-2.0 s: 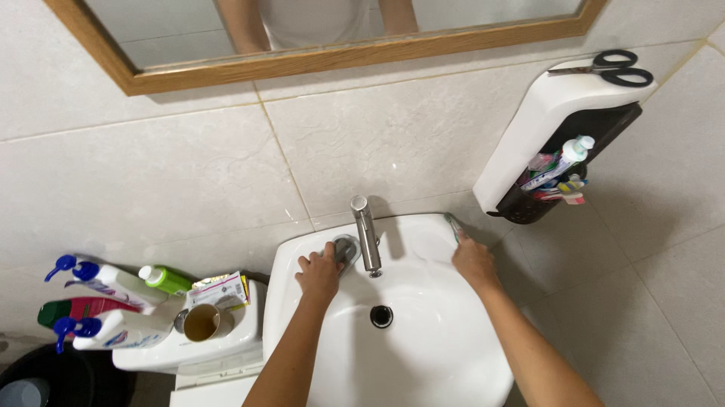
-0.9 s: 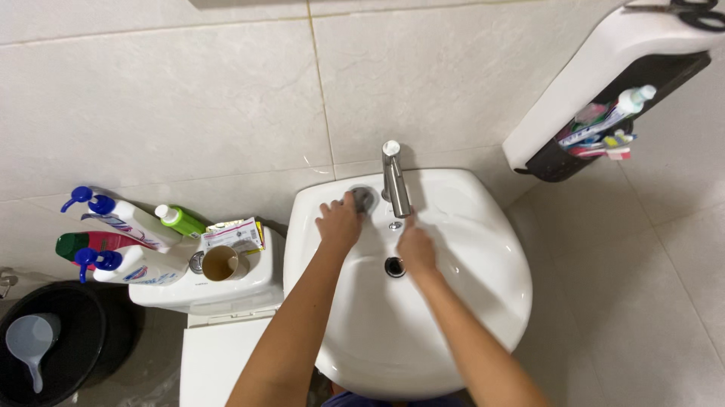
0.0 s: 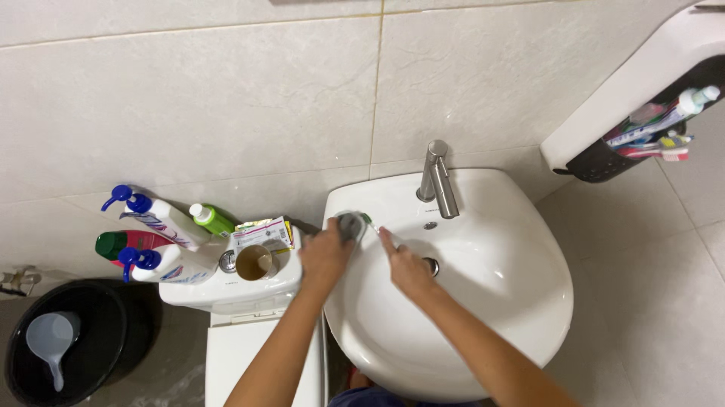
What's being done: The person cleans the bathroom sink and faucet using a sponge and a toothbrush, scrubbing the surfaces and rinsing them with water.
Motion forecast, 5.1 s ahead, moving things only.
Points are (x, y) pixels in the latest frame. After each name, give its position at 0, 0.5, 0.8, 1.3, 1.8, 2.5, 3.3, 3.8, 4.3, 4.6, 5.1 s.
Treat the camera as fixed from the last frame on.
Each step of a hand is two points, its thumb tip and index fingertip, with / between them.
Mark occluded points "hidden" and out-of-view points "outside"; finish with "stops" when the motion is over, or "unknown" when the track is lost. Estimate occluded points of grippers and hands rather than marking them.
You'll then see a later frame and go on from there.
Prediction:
grey scrub sponge with handle: (349, 227) (306, 235) (297, 248) (324, 234) (332, 232) (402, 264) (435, 248) (443, 264) stops
green toothbrush: (379, 233) (373, 199) (367, 193) (385, 245) (391, 262) (444, 288) (495, 253) (489, 252) stops
left hand: (354, 240)/(336, 220) (317, 229)/(293, 220) (306, 239)/(283, 229) (333, 234)/(311, 217) (341, 241)/(322, 222) (397, 277)/(393, 253) (459, 177)/(457, 151) (423, 170)/(416, 162) (418, 193)/(416, 189) (380, 213)/(398, 195) (365, 227)/(380, 209)
right hand: (411, 252)/(397, 223) (380, 224)/(371, 196) (387, 212)/(372, 185) (399, 265)/(385, 240) (397, 274)/(389, 246) (443, 297)/(439, 268) (426, 247)/(421, 236) (443, 212)/(431, 208) (440, 199)/(424, 192) (437, 199)/(424, 193) (427, 201)/(408, 203)

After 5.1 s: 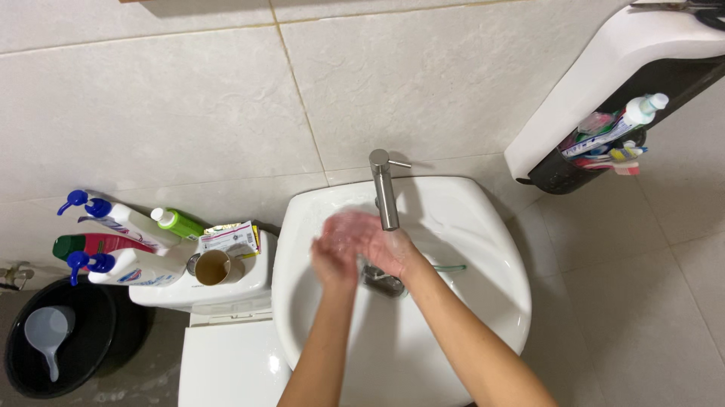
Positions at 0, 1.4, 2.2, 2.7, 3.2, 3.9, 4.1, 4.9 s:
grey scrub sponge with handle: (383, 280) (413, 223) (402, 208) (433, 208) (467, 207) (370, 239) (350, 216) (334, 204)
left hand: (319, 241)/(337, 222) (382, 228)/(395, 226) (389, 220)/(395, 224) (418, 157)/(401, 169) (371, 195)/(348, 165) (334, 306)/(328, 277) (309, 281)/(291, 257) (326, 288)/(280, 255)
right hand: (374, 217)/(357, 218) (415, 226)/(422, 217) (413, 213)/(418, 198) (368, 250)/(369, 247) (453, 218)/(463, 197) (368, 245)/(374, 223) (341, 228)/(348, 213) (325, 223)/(331, 201)

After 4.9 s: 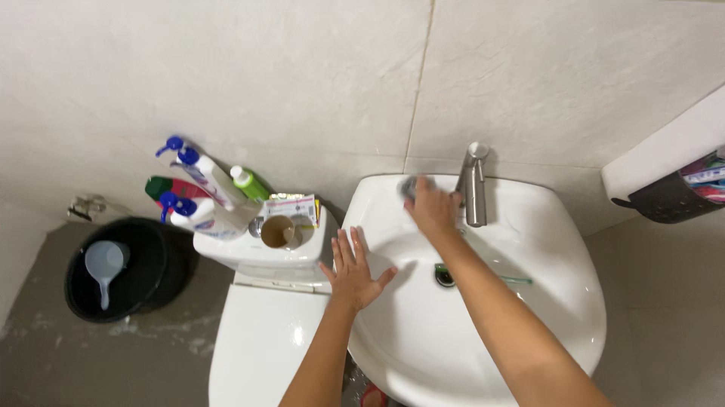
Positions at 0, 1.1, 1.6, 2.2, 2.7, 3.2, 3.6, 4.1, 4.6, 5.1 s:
grey scrub sponge with handle: (413, 190) (336, 226) (317, 274) (342, 356) (331, 339) outside (571, 390) (578, 355) (530, 329) (423, 329)
left hand: (394, 272)/(352, 230) (341, 252)/(312, 236) (283, 266)/(292, 255) (305, 280)/(306, 275) (323, 272)/(310, 252) (457, 358)/(453, 328) (510, 365)/(487, 332) (520, 371)/(492, 327) (464, 357)/(444, 317) (387, 310)/(386, 276)
right hand: (399, 207)/(408, 186) (350, 235)/(348, 211) (331, 291)/(320, 265) (353, 379)/(336, 346) (329, 398)/(310, 367) outside (558, 398)/(583, 376) (564, 373)/(578, 337) (523, 342)/(526, 328) (414, 337)/(426, 322)

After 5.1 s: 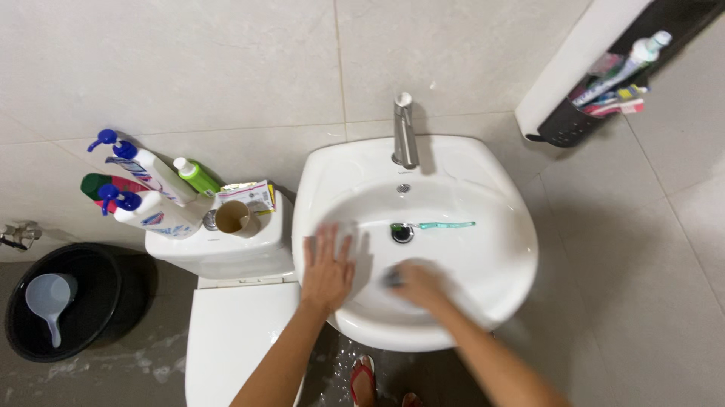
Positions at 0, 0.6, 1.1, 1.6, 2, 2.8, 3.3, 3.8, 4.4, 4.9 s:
grey scrub sponge with handle: (395, 278) (446, 243) (421, 236) (410, 234) (457, 244) (456, 177) (442, 168) (429, 169) (483, 161) (487, 142)
left hand: (356, 261)/(351, 230) (364, 262)/(359, 233) (364, 260)/(359, 234) (366, 262)/(358, 235) (364, 262)/(357, 236) (368, 265)/(361, 233) (404, 202)/(387, 167) (412, 215)/(391, 169) stops
right hand: (388, 287)/(397, 272) (438, 252)/(448, 238) (413, 244)/(420, 231) (412, 234)/(414, 228) (450, 260)/(456, 238) (449, 193)/(446, 179) (452, 177)/(456, 156) (442, 185)/(443, 156) (464, 167)/(475, 151) (472, 144)/(492, 137)

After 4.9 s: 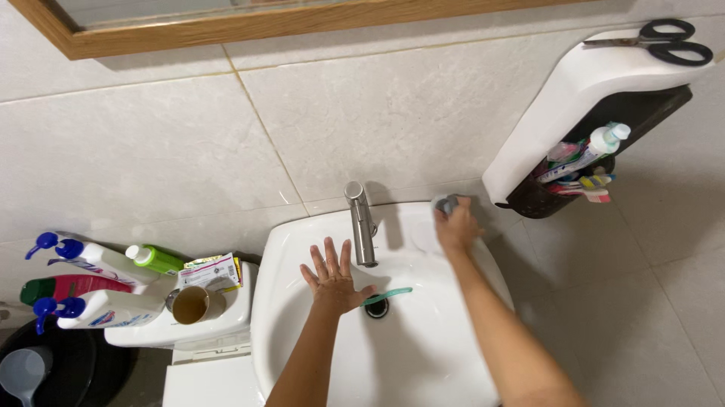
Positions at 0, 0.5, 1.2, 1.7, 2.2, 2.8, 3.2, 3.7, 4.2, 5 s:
grey scrub sponge with handle: (446, 208) (472, 224) (441, 238) (455, 232) (457, 230) (414, 220) (342, 247) (315, 243) (293, 261) (322, 238)
left hand: (376, 293)/(347, 243) (376, 294)/(348, 243) (379, 292)/(348, 242) (378, 294)/(347, 243) (378, 296)/(346, 244) (377, 295)/(347, 242) (317, 299)/(292, 270) (283, 310)/(263, 294) (277, 297)/(258, 275) (277, 299)/(262, 277)
right hand: (431, 210)/(451, 202) (452, 230)/(472, 225) (427, 244)/(449, 230) (437, 238)/(458, 219) (435, 242)/(455, 226) (405, 231)/(427, 212) (335, 257)/(346, 237) (300, 261)/(307, 239) (301, 268)/(293, 241) (314, 261)/(315, 234)

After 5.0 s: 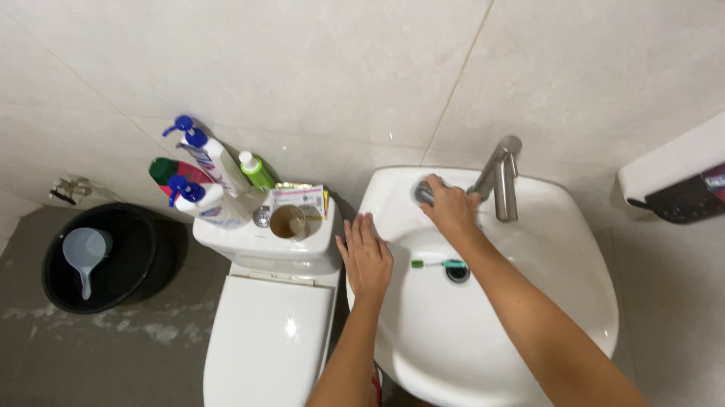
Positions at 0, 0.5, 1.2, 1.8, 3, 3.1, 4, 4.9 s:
grey scrub sponge with handle: (427, 192) (402, 213) (413, 206) (396, 212) (509, 294) (544, 285) (571, 210) (580, 206)
green toothbrush: (450, 263) (450, 263) (450, 263) (450, 263) (450, 263) (450, 263) (450, 263) (422, 255)
left hand: (377, 240)/(365, 215) (377, 242)/(368, 216) (376, 243)/(367, 216) (369, 231)/(357, 214) (422, 286)/(427, 260) (427, 292)/(434, 265) (512, 241)/(519, 223) (447, 290)/(436, 265)
right hand: (414, 214)/(420, 187) (397, 230)/(401, 203) (403, 224)/(411, 199) (386, 228)/(395, 204) (492, 309)/(500, 289) (520, 300)/(528, 287) (555, 224)/(580, 198) (561, 218)/(582, 197)

